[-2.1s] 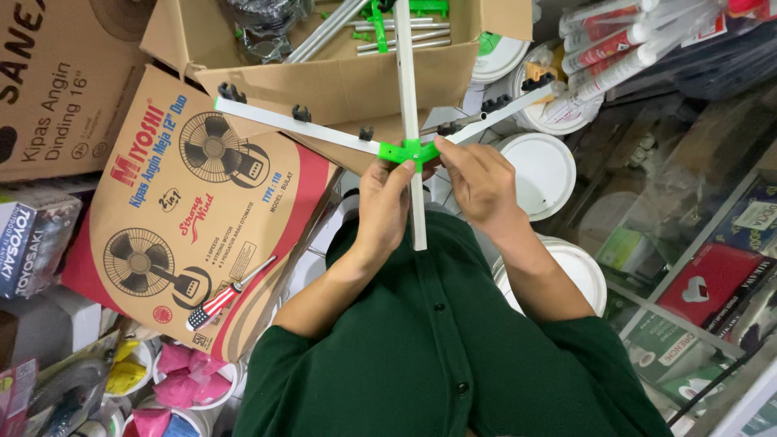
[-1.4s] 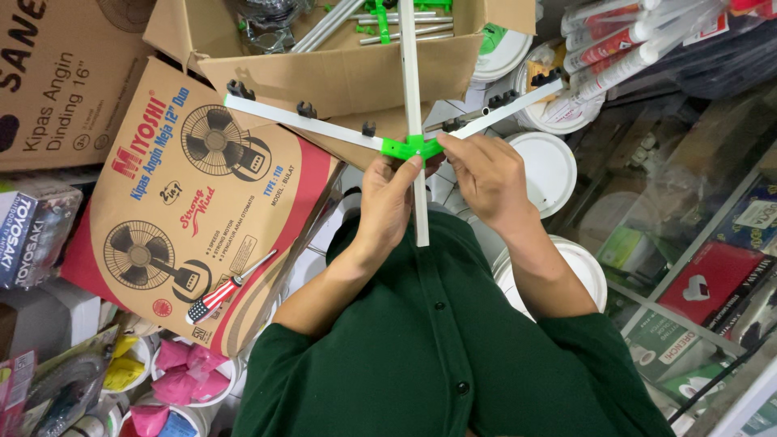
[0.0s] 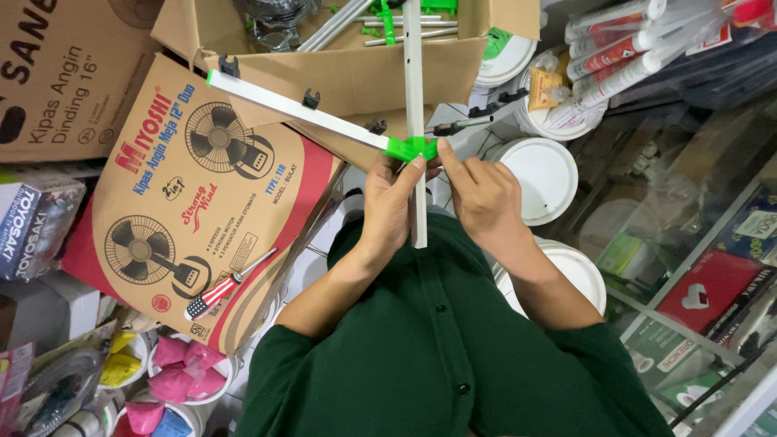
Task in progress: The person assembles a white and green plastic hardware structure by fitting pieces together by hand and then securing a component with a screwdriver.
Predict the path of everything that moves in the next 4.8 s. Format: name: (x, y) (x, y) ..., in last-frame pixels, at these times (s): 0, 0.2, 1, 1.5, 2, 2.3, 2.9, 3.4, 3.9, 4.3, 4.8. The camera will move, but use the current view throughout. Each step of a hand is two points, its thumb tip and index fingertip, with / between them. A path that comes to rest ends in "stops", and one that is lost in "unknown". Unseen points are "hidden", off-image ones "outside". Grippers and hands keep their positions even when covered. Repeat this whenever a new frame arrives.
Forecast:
white antenna frame with green connector: (414, 146) (411, 146) (411, 147) (411, 154) (407, 160) (417, 152) (418, 150) (396, 143) (383, 144) (387, 143) (390, 148)
left hand: (418, 160)/(418, 143) (422, 159)/(411, 138) (423, 151)/(422, 141) (425, 167)/(428, 154) (385, 207)/(411, 180) (417, 179)/(439, 150) (423, 157)/(421, 146) (399, 145)/(384, 133) (387, 142)/(370, 135) (391, 142)/(373, 135) (401, 137)/(379, 139)
right hand: (456, 177)/(440, 139) (453, 181)/(437, 140) (452, 174)/(447, 172) (449, 153)/(444, 151) (446, 163)/(438, 158) (451, 162)/(444, 159) (451, 167)/(448, 156) (431, 153)/(428, 144) (434, 180)/(448, 181) (415, 113)/(427, 104) (410, 119)/(420, 116)

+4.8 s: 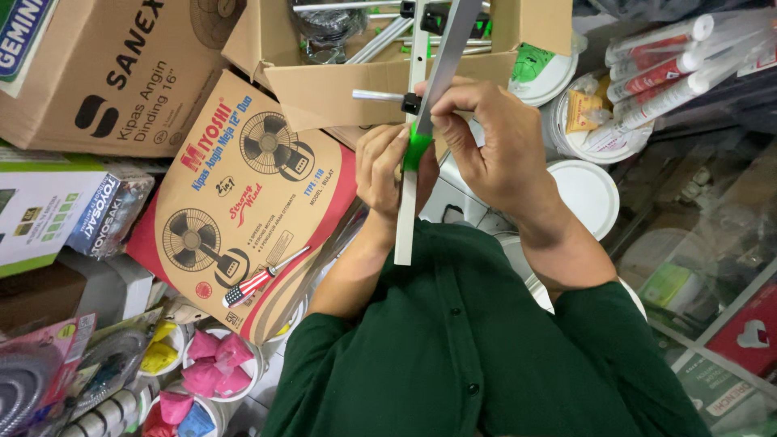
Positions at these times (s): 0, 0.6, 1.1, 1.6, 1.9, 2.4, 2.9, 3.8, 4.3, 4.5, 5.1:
white antenna frame with green connector: (416, 140) (398, 138) (402, 138) (406, 140) (407, 140) (411, 140) (411, 142) (411, 141) stops
left hand: (427, 132)/(406, 130) (411, 137)/(388, 132) (412, 140)/(391, 132) (414, 142)/(393, 132) (416, 143)/(395, 134) (416, 147)/(397, 134) (416, 145)/(399, 134) stops
right hand: (433, 109)/(443, 106) (453, 157)/(463, 152) (426, 141)/(429, 132) (431, 144)/(432, 135) (433, 144)/(433, 136) (428, 136)/(434, 134) (428, 138)/(433, 136) (429, 138)/(434, 136) (431, 140)/(435, 134) (429, 141)/(434, 137) (438, 143)/(439, 136)

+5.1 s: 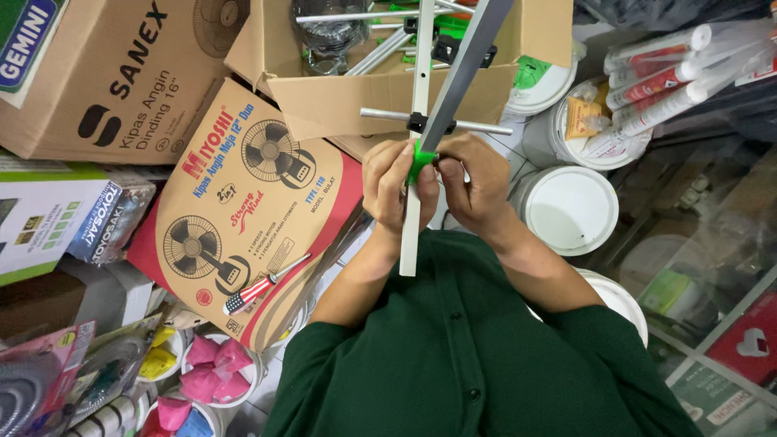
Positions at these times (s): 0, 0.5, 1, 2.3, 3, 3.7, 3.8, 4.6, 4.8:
white antenna frame with green connector: (422, 153) (421, 153) (420, 155) (423, 156) (425, 160) (438, 160) (440, 160) (445, 152) (450, 152)
left hand: (426, 160)/(409, 149) (425, 161)/(408, 147) (425, 161)/(408, 148) (429, 162)/(412, 148) (430, 166)/(413, 153) (437, 191)/(426, 153) (428, 187)/(427, 153) (445, 165)/(436, 136) (435, 174)/(439, 145)
right hand: (443, 155)/(444, 148) (446, 164)/(444, 147) (443, 175)/(450, 153) (444, 162)/(449, 153) (441, 161)/(449, 159) (455, 159)/(446, 153) (457, 157)/(448, 154) (459, 150)/(468, 147) (468, 144)/(471, 146)

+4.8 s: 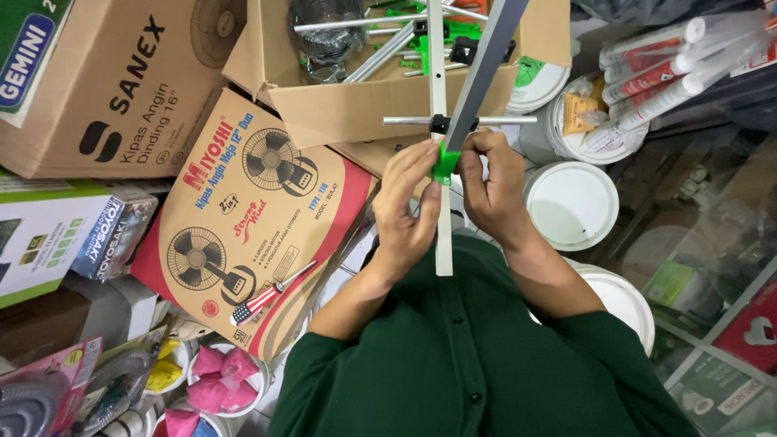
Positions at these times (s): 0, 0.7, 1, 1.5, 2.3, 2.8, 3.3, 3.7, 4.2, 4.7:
white antenna frame with green connector: (447, 158) (443, 158) (446, 157) (442, 155) (440, 152) (440, 154) (439, 163) (445, 162) (455, 152) (491, 154)
left hand: (432, 180)/(435, 151) (453, 188)/(427, 145) (455, 188)/(433, 148) (451, 188)/(428, 145) (449, 190)/(421, 140) (449, 195)/(423, 139) (450, 205)/(424, 145) (454, 201)/(428, 147) (461, 187)/(436, 143) (468, 199)/(461, 174)
right hand: (464, 149)/(467, 151) (458, 154)/(463, 149) (458, 152)/(465, 149) (456, 151)/(463, 144) (458, 148)/(459, 143) (458, 153)/(455, 142) (458, 159)/(459, 152) (464, 153)/(462, 155) (473, 159)/(468, 140) (493, 196)/(488, 137)

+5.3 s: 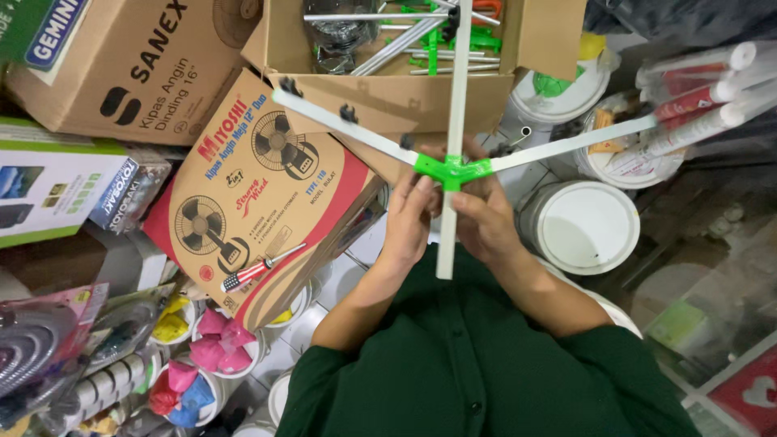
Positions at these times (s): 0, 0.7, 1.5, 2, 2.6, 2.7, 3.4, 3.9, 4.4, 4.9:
white antenna frame with green connector: (453, 170) (360, 162) (335, 178) (298, 167) (274, 157) (276, 157) (281, 158) (280, 156) (274, 154) (284, 153)
bunch of aluminium rods: (401, 42) (401, 42) (401, 42) (401, 42) (385, 77) (389, 82) (366, 63) (353, 52) outside outside
left hand: (425, 178)/(436, 154) (355, 171)/(362, 144) (323, 191)/(338, 164) (281, 172)/(306, 153) (254, 164)/(282, 141) (257, 165)/(285, 141) (263, 164)/(291, 143) (261, 163)/(290, 141) (254, 160)/(284, 140) (263, 148)/(306, 124)
right hand: (455, 195)/(457, 133) (437, 264)/(417, 215) (405, 68)/(393, 45) (419, 48)/(407, 38) (415, 83)/(405, 69) (418, 83)/(403, 75) (401, 103)/(384, 79) (402, 105)/(388, 75) (418, 2)/outside (424, 32)/(422, 23)

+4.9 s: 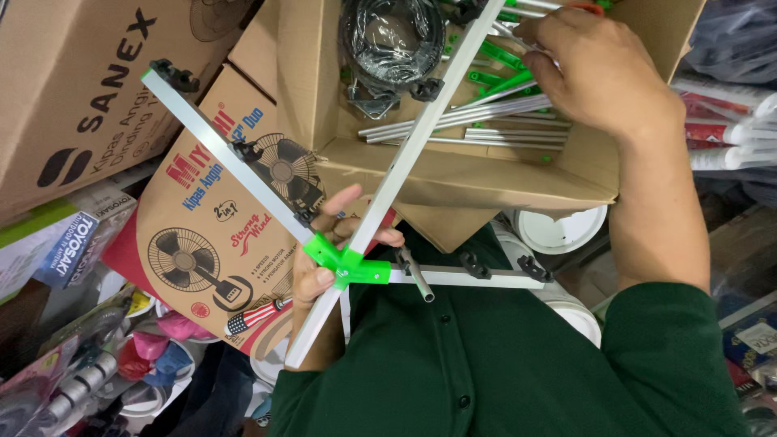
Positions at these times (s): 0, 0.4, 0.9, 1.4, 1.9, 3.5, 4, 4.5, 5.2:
white antenna frame with green connector: (348, 262) (348, 264) (354, 263) (345, 268) (337, 272) (342, 265) (338, 265) (333, 260) (328, 260)
bagged coil of black cable: (392, 36) (392, 36) (392, 36) (392, 36) (355, 63) (456, 140) stops
left hand: (330, 275)/(358, 194) (301, 263)/(372, 198) (318, 263)/(379, 194) (309, 264)/(371, 197) (304, 264)/(369, 198) (312, 258)/(370, 193) (312, 256)/(373, 193) (303, 255)/(366, 188) (297, 251)/(361, 191)
right hand: (534, 60)/(532, 41) (502, 117)/(479, 88) (497, 99)/(486, 75) (471, 120)/(443, 73) (409, 106)/(359, 13) unknown

